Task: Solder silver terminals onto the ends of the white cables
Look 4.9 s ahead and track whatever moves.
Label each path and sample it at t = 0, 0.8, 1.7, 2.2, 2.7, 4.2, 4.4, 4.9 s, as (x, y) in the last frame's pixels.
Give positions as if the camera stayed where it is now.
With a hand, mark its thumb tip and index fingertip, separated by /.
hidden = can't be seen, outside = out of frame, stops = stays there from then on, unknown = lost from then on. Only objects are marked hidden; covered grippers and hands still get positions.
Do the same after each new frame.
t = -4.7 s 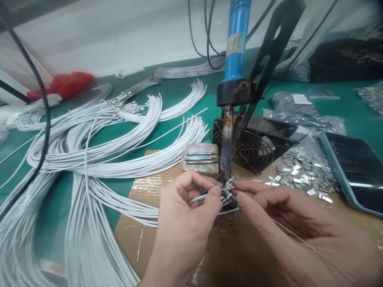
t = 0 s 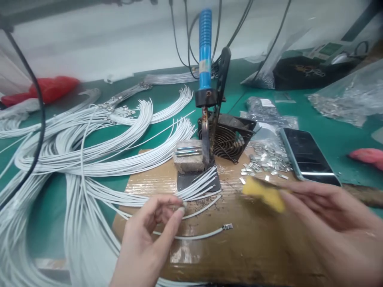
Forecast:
white cable: (202, 210) (202, 210) (213, 218) (211, 220) (205, 230) (195, 230) (197, 230) (201, 222)
yellow sponge: (263, 194) (211, 186) (281, 198) (343, 209) stops
thin solder wire: hidden (258, 196) (268, 218) (275, 234) (270, 230) (269, 235) (268, 235) (346, 222)
left hand: (185, 207)/(181, 206) (197, 180)/(201, 177) (210, 223)/(215, 220) (223, 214)/(221, 228) (229, 220)/(219, 238) (225, 210)/(213, 219) (226, 215)/(216, 222) (225, 210)/(216, 218)
right hand: (262, 192)/(273, 188) (215, 177)/(220, 176) unknown

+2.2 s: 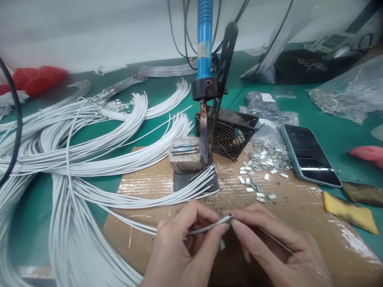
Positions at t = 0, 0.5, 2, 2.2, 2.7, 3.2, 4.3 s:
white cable: (209, 227) (203, 239) (192, 239) (193, 240) (198, 230) (192, 228) (199, 221)
thin solder wire: (280, 243) (275, 238) (272, 244) (271, 243) (353, 227) hidden (278, 231)
left hand: (222, 219)/(220, 234) (229, 227)/(218, 246) (224, 216)/(212, 225) (226, 221)/(215, 227) (225, 215)/(214, 223) (223, 210)/(216, 219) (226, 215)/(215, 222)
right hand: (239, 208)/(242, 208) (234, 226)/(237, 247) (230, 216)/(227, 230) (231, 213)/(238, 238) (275, 193)/(276, 196) unknown

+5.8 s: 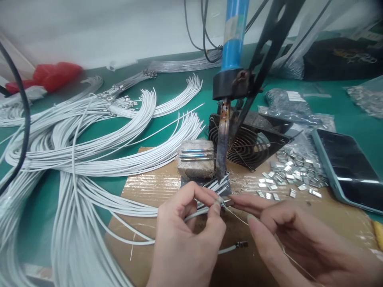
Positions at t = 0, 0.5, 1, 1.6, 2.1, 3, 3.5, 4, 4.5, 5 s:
white cable: (200, 211) (198, 210) (197, 200) (195, 197) stops
small silver terminal: (225, 203) (224, 199) (224, 189) stops
left hand: (218, 205)/(217, 212) (219, 200)/(219, 207) (220, 188)/(216, 195) (217, 183)/(215, 189) stops

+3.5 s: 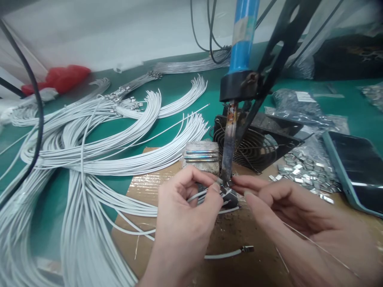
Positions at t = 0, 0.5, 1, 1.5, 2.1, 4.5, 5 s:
white cable: (197, 195) (198, 196) (198, 197) (199, 197) (199, 198) hidden outside
white cable: hidden hidden hidden hidden hidden (176, 220) (198, 231)
small silver terminal: (226, 189) (227, 188) (228, 189) (228, 188) (228, 187) hidden outside
left hand: (222, 185)/(220, 193) (222, 187)/(221, 193) (222, 186)/(220, 193) (223, 187)/(221, 194) (222, 188)/(219, 196) (163, 225)/(166, 225) unknown

